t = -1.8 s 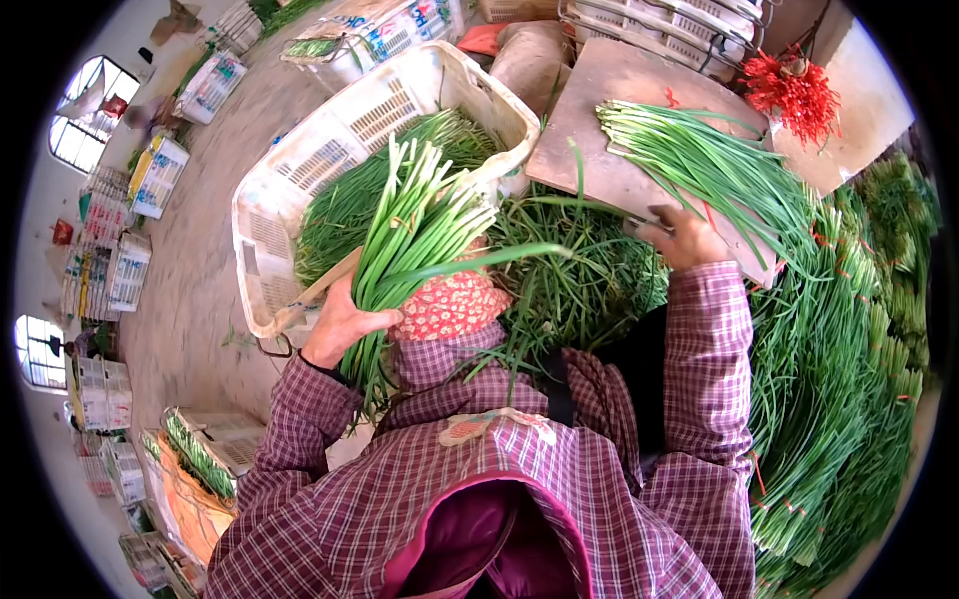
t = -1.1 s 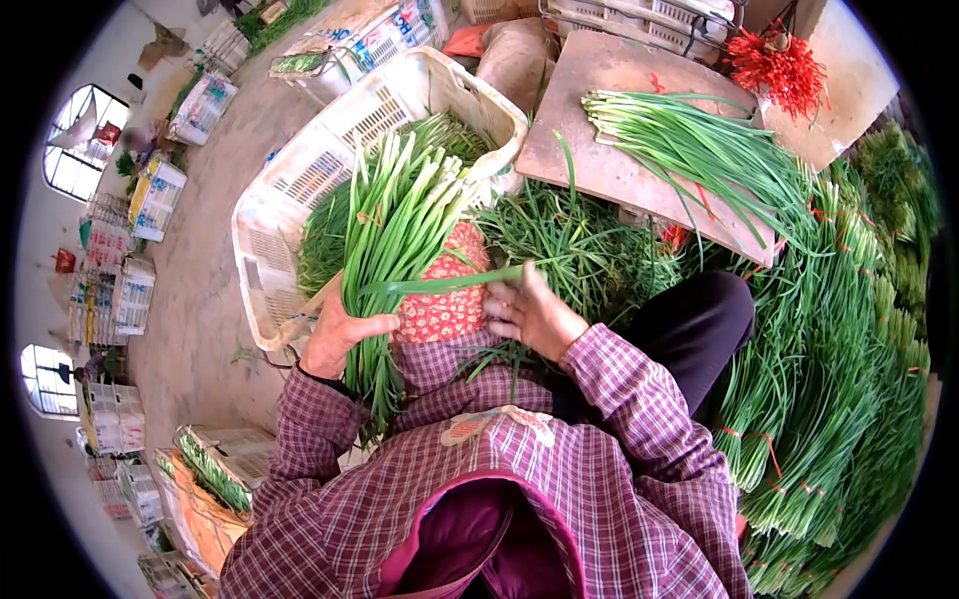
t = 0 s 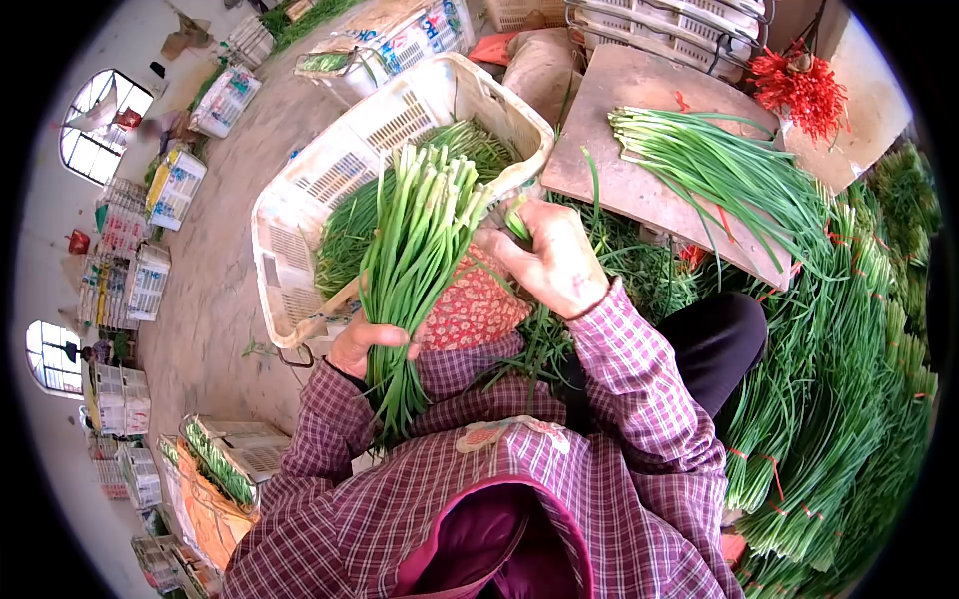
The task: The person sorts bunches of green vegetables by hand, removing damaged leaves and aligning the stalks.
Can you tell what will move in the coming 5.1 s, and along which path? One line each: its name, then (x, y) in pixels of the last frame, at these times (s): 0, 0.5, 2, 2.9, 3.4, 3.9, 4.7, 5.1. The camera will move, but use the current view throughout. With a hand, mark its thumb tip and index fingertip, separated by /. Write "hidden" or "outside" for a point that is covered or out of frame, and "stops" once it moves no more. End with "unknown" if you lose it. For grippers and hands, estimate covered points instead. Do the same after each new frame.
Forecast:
bunch of green garlic chives: (411, 262) (387, 259) (501, 251) (438, 250) (440, 271) (285, 269) (416, 289) (446, 299)
left hand: (399, 337)/(422, 308) (374, 335)/(411, 300) (446, 301)/(475, 244) (398, 164)/(409, 129) (378, 162)/(383, 154) (188, 169)/(207, 140) (331, 175)/(360, 143) (389, 231)/(402, 143)
right hand: (487, 239)/(501, 232) (470, 209)/(471, 208) (536, 128)/(511, 111) (430, 145)/(452, 117) (472, 124)/(470, 115) (648, 25)/(646, 23) (403, 220)/(417, 202) (439, 219)/(441, 212)

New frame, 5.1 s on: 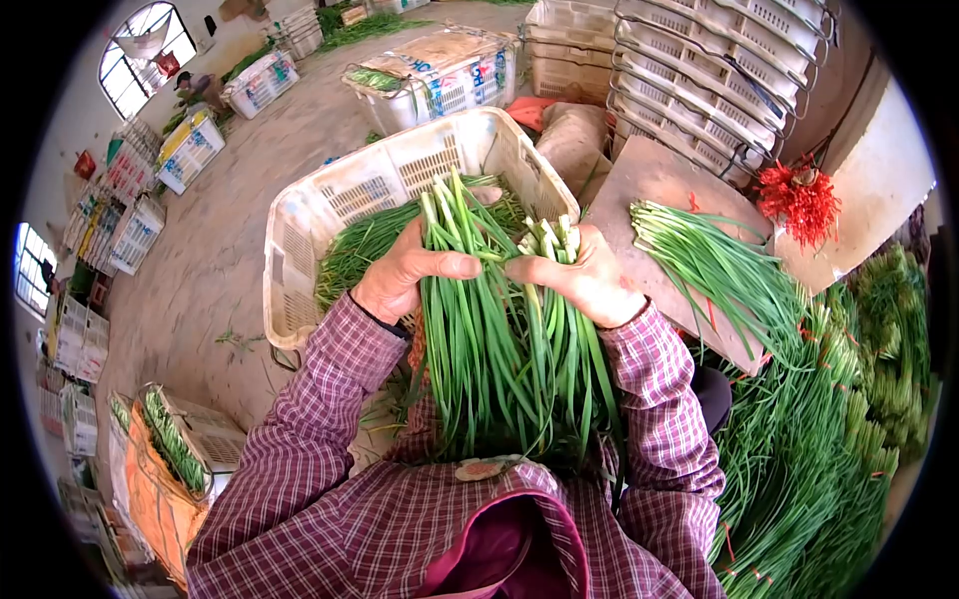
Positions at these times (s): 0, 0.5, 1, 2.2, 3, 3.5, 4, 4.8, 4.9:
bunch of green garlic chives: (502, 337) (485, 352) (508, 344) (512, 339) (418, 320) (453, 322) (453, 327) (487, 345) (483, 345)
left hand: (474, 269)/(486, 194) (471, 291)/(498, 244) (507, 303)/(516, 245) (485, 235)/(493, 223) (372, 189)/(385, 188) (434, 200)/(441, 194) (443, 223)/(456, 206) (463, 295)/(491, 229) (451, 284)/(475, 226)
right hand: (514, 270)/(514, 264) (560, 291)/(542, 259) (530, 223)/(546, 223) (532, 226)/(537, 216) (750, 246)/(752, 215) (463, 268)/(474, 237) (472, 274)/(482, 251) (503, 296)/(497, 296) (521, 305)/(515, 300)

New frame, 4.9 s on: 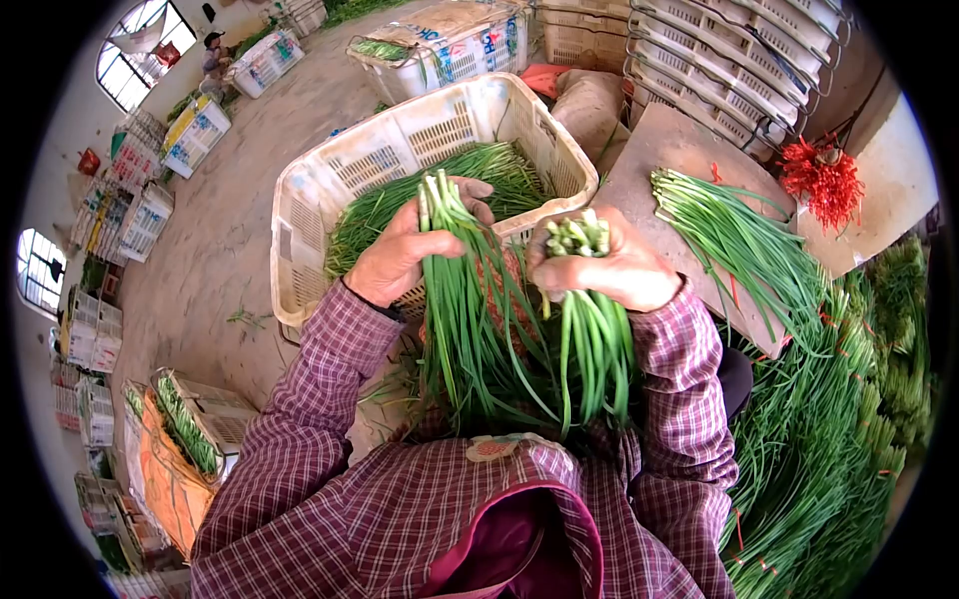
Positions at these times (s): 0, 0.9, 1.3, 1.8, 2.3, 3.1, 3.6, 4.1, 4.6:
bunch of green garlic chives: (494, 322) (502, 320) (496, 319) (512, 307) (498, 313) (515, 319) (513, 323) (515, 320) (525, 323)
left hand: (460, 255)/(486, 192) (483, 262)/(501, 206) (485, 248)/(487, 204) (455, 191)/(484, 205) (468, 199)/(494, 190) (486, 237)/(487, 208) (499, 247)/(502, 208) (523, 271)/(515, 236) (532, 267)/(515, 248)
right hand: (537, 279)/(530, 273) (508, 248)/(510, 248) (533, 231)/(539, 208) (549, 214)/(555, 214) (484, 225)/(507, 212) (543, 228)/(535, 221) (512, 234)/(509, 227) (519, 202)/(522, 195) (523, 199)/(530, 195)

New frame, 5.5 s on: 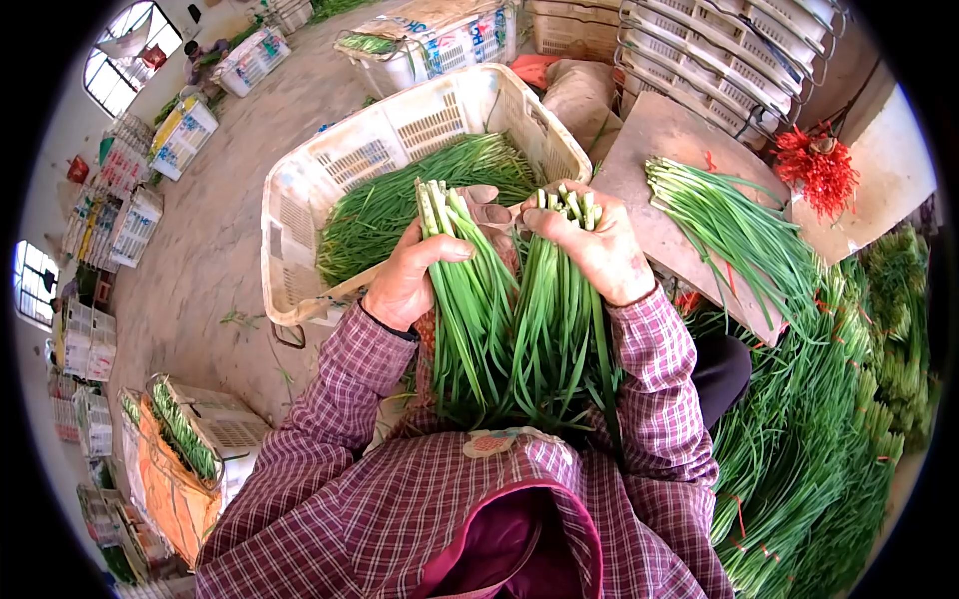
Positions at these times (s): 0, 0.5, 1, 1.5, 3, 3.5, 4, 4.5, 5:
bunch of green garlic chives: (512, 314) (519, 317) (630, 292) (596, 293) (506, 296) (484, 304) (421, 300) (381, 305) (364, 321)
left hand: (466, 247)/(490, 194) (481, 243)/(500, 196) (266, 111)/(284, 107) (552, 137)/(578, 118) (462, 174)/(525, 142) (451, 196)/(480, 176) (381, 193)/(411, 150) (379, 244)/(384, 211) (348, 264)/(389, 209)
right hand: (531, 216)/(528, 211) (491, 228)/(494, 216) (730, 157)/(726, 143) (619, 137)/(612, 118) (536, 233)/(547, 203) (601, 179)/(619, 181) (432, 214)/(438, 189) (372, 233)/(373, 213) (272, 264)/(279, 220)

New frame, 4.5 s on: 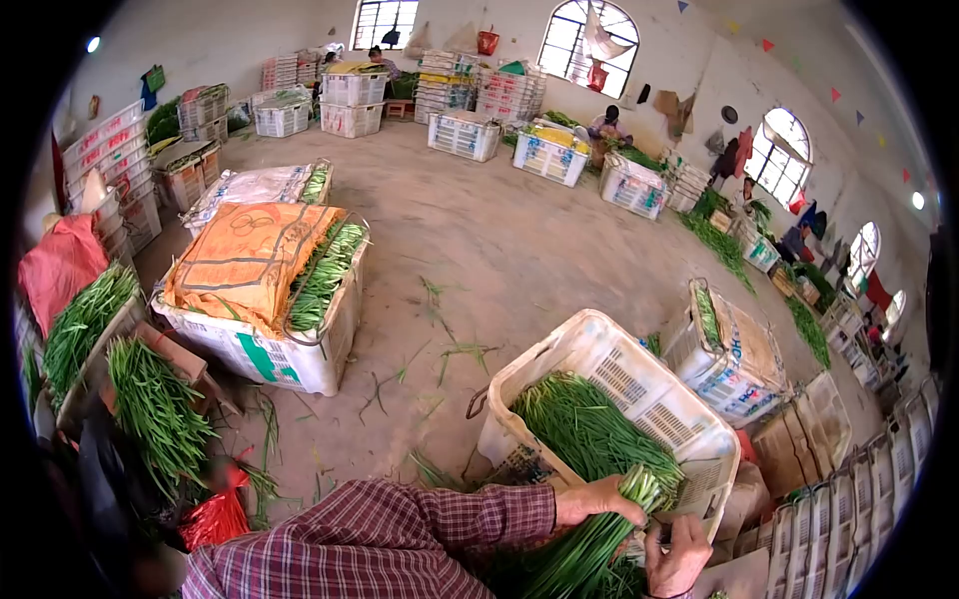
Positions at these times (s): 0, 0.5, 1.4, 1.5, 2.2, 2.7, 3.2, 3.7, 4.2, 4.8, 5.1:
bunch of green garlic chives: (596, 539) (593, 544) (585, 557) (593, 538) (683, 421) (707, 503) (703, 498) (697, 442) (735, 472) (716, 471) (690, 439)
left hand: (641, 523)/(654, 503) (633, 521)/(654, 503) (625, 534)/(643, 522) (646, 502)/(666, 486) (736, 268)/(745, 248) (761, 366)/(786, 341) (761, 390)/(781, 361) (772, 345)/(780, 331) (798, 393)/(800, 385) (786, 437)/(796, 412) (771, 360)/(778, 333)
right hand: (655, 524)/(666, 516) (639, 493)/(646, 455) (649, 502)/(675, 453) (641, 534)/(688, 462) (682, 596)/(678, 597) (700, 552)/(711, 539) (702, 534)/(708, 533) outside (687, 522)/(703, 526) (743, 548)/(741, 553) outside

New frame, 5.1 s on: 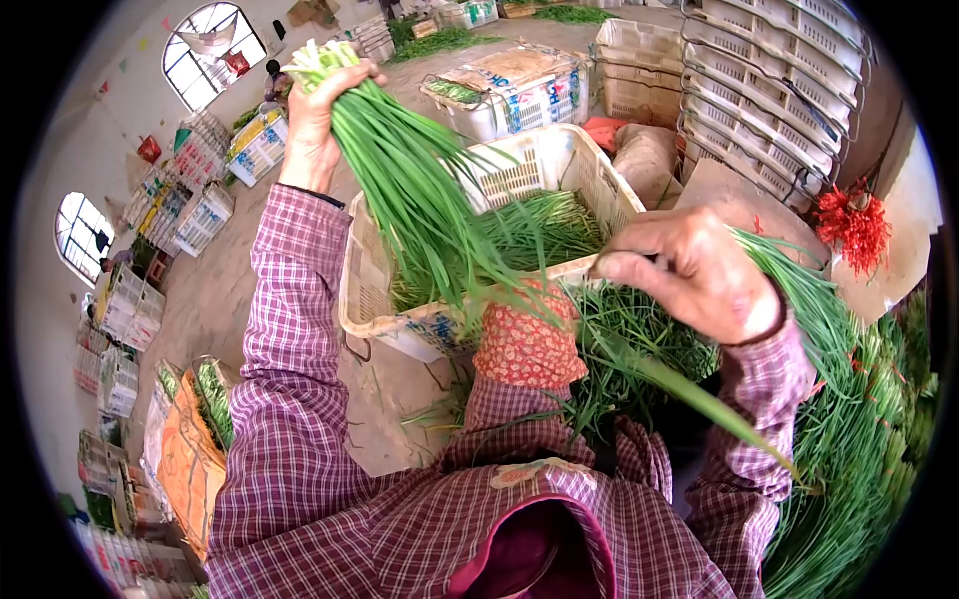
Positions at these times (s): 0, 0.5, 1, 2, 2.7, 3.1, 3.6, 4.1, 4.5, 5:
bunch of green garlic chives: (405, 180) (435, 162) (408, 163) (507, 303) (519, 324) (524, 326) (519, 317) (527, 316) (521, 314) (503, 313)
yellowed chive leaf: hidden hidden hidden hidden hidden hidden (579, 289) (657, 296) (726, 311) hidden
left hand: (356, 70)/(356, 50) (335, 59)/(339, 34) (411, 81)/(398, 47) (616, 410)/(624, 404) (587, 421)/(589, 415) (588, 419)/(589, 413) (591, 418)/(592, 412) (604, 395)/(601, 388) (591, 391)/(591, 398) (599, 421)/(604, 411)
right hand: (609, 271)/(619, 269) (503, 250)/(518, 243) (568, 217)/(578, 214) (531, 357)/(540, 345) (683, 313)/(674, 306) (585, 308)/(588, 306) (577, 310)/(586, 308) (648, 303)/(642, 300) (717, 323)/(722, 312) (526, 331)/(528, 328)

